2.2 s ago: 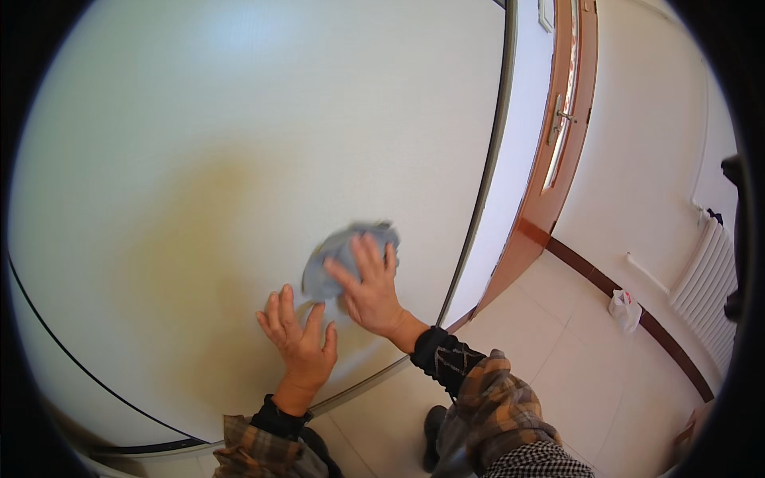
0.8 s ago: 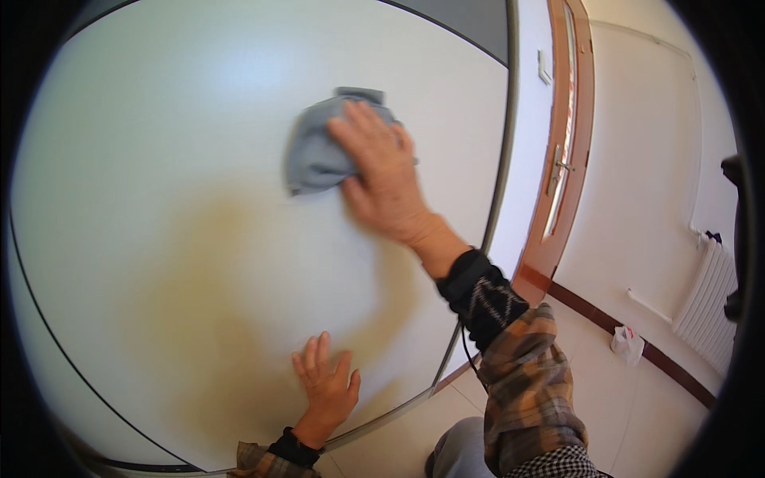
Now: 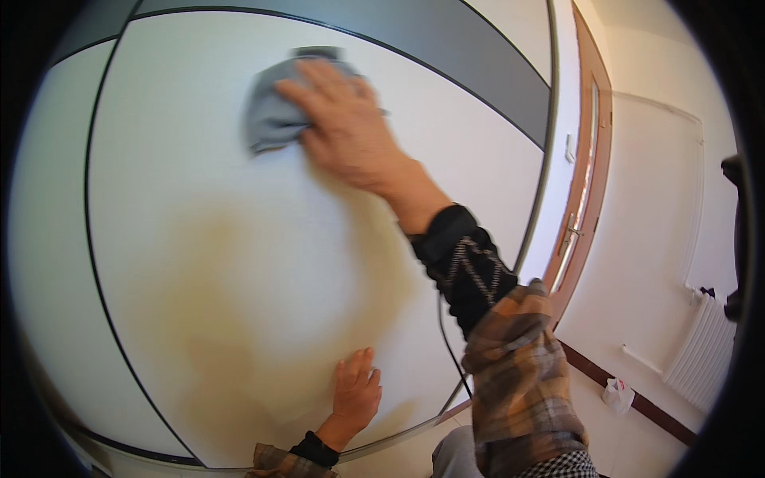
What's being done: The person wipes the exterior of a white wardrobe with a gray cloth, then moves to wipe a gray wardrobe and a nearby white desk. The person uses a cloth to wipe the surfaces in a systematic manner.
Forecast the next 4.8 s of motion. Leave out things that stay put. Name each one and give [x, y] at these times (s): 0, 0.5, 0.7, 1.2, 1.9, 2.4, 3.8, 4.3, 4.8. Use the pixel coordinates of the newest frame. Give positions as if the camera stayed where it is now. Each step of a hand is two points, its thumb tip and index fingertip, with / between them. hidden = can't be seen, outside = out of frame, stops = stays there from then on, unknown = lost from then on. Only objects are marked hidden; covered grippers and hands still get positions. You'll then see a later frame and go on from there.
gray cloth: [305, 99] [276, 90] [385, 111] [342, 194] [332, 202] [367, 290] [451, 295] [453, 360] [443, 394]
left hand: [378, 390]/[378, 374] [379, 388]/[376, 377] [381, 390]/[378, 378] [384, 393]/[382, 380] [401, 410]/[399, 402] [398, 409]/[396, 401] [374, 393]/[375, 375] stops
right hand: [316, 128]/[298, 85] [287, 120]/[261, 83] [383, 137]/[386, 97] [354, 228]/[339, 190] [334, 244]/[314, 210] [373, 319]/[349, 304] [440, 321]/[451, 294] [443, 368]/[459, 353] [446, 387]/[457, 383]

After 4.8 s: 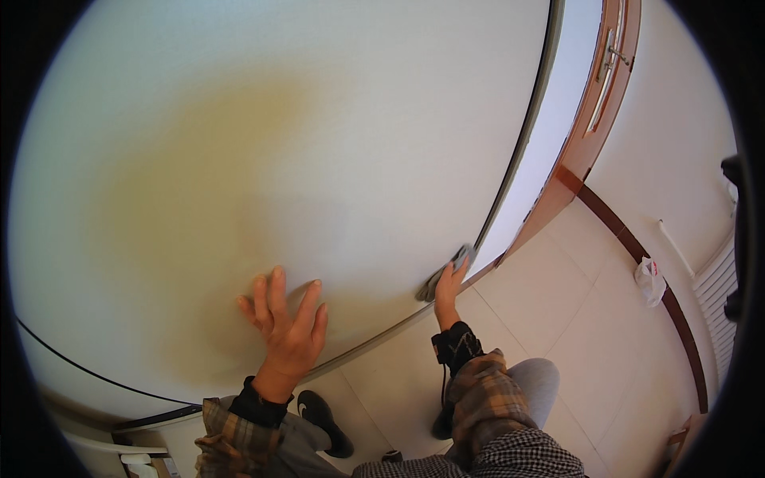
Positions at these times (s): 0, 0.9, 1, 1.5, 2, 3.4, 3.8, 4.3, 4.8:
gray cloth: [448, 270] [367, 250] [342, 234] [309, 310] [155, 230] hidden hidden hidden hidden
left hand: [318, 307]/[315, 287] [301, 298]/[289, 274] [276, 293]/[255, 269] [243, 323]/[232, 298] [196, 343]/[181, 325] [155, 356]/[137, 344] stops
right hand: [451, 261]/[467, 254] [349, 275]/[368, 242] [324, 274]/[325, 239] [319, 335]/[293, 318] [182, 261]/[132, 246] unknown

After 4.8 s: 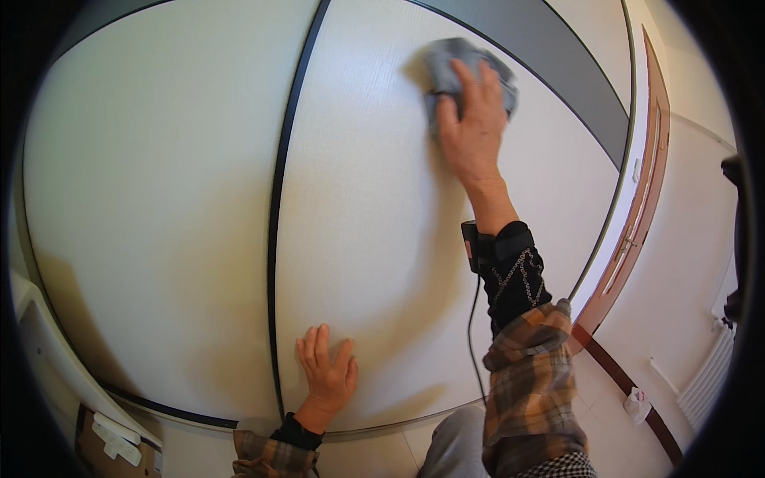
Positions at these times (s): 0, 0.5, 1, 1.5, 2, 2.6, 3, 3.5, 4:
gray cloth: [470, 81] [452, 186] [397, 331] [353, 337] [299, 350] [401, 319] [452, 316] [439, 376] [460, 364]
left hand: [350, 359]/[347, 343] [350, 360]/[348, 345] [344, 358]/[339, 346] [408, 434]/[404, 430] [407, 445]/[405, 437] [397, 446]/[398, 438] [394, 444]/[395, 436] [389, 446]/[391, 436] [394, 433]/[403, 419]
right hand: [436, 105]/[442, 70] [443, 218]/[440, 185] [392, 354]/[377, 337] [359, 352]/[334, 341] [315, 369]/[285, 359] [388, 344]/[377, 328] [437, 340]/[438, 318] [425, 385]/[442, 365] [436, 371]/[459, 358]

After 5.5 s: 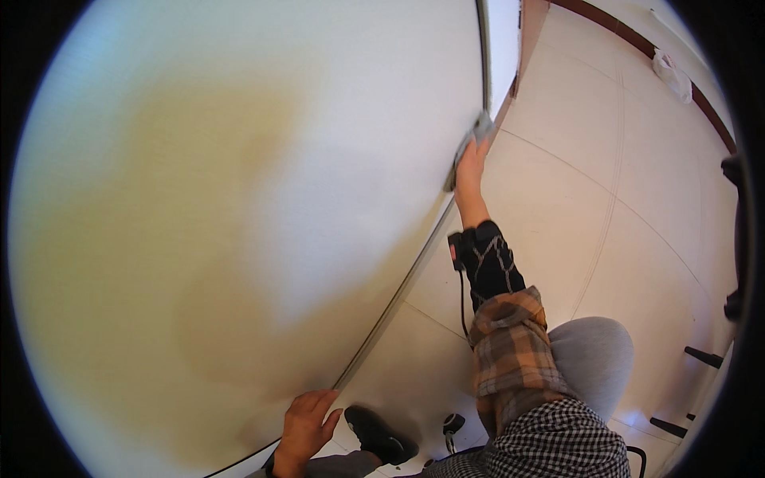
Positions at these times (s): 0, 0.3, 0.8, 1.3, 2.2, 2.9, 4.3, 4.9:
gray cloth: [471, 146] [460, 155] [419, 81] [470, 164] [426, 239] [400, 295] [269, 384] [280, 381]
left hand: [341, 411]/[336, 393] [345, 407]/[340, 389] [346, 406]/[344, 388] [348, 406]/[346, 386] [359, 408]/[357, 390] [350, 431]/[346, 414] [322, 428]/[313, 420] [323, 420]/[283, 389]
right hand: [473, 137]/[481, 134] [460, 147]/[472, 144] [402, 114]/[420, 65] [470, 155]/[478, 154] [425, 235]/[439, 233] [397, 289]/[416, 278] [267, 395]/[264, 361] [280, 387]/[280, 356]

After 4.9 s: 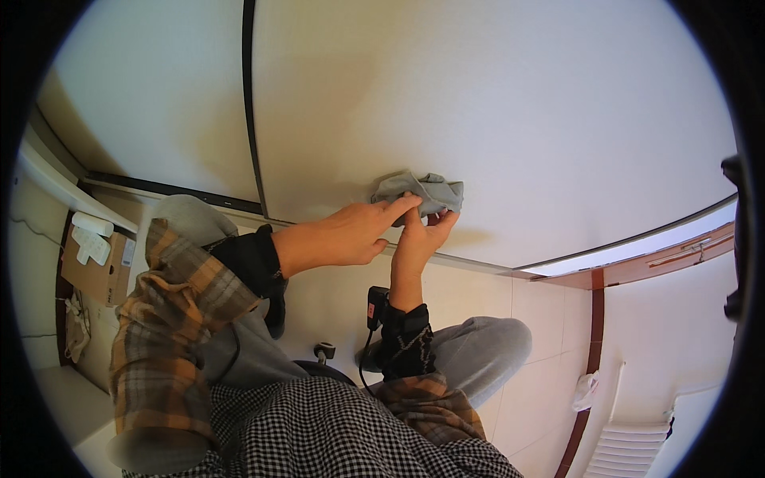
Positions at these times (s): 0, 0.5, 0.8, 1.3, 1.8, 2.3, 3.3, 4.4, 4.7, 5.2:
gray cloth: [420, 195] [424, 162] [416, 157] [336, 231] [377, 143] [318, 211] [267, 71] [317, 236] [377, 234] [316, 134]
left hand: [382, 244]/[414, 200] [410, 201]/[441, 173] [401, 174]/[422, 163] [335, 239]/[342, 235] [356, 162]/[386, 145] [322, 220]/[339, 215] [252, 101]/[254, 53] [320, 228]/[308, 222] [379, 227]/[374, 223] [316, 131]/[288, 120]
right hand: [411, 195]/[437, 189] [442, 193]/[431, 176] [503, 196]/[497, 178] [499, 220]/[494, 208] [510, 208]/[507, 198] [496, 202]/[496, 196] [485, 184]/[482, 195] [503, 208]/[502, 209] [529, 218]/[525, 217] [512, 188]/[509, 186]

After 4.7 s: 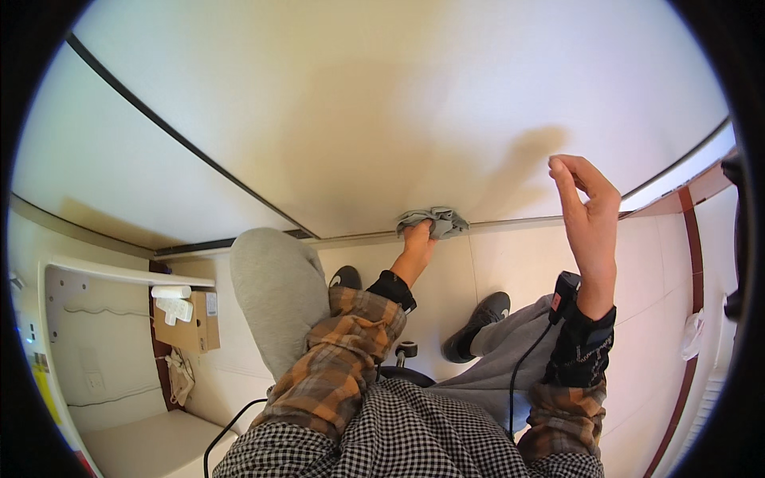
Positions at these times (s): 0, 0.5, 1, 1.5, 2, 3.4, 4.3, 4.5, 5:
gray cloth: [432, 222] [306, 161] [64, 80] [89, 82] hidden hidden [95, 86] hidden [129, 109]
left hand: [429, 215]/[427, 212] [299, 160]/[277, 159] unknown
right hand: [557, 165]/[556, 164] [527, 132]/[526, 131] [499, 136]/[505, 149] [478, 169]/[492, 153] [382, 254]/[400, 239] [293, 251]/[309, 238] [291, 261]/[305, 246] [296, 269]/[310, 252] [292, 302]/[306, 283]

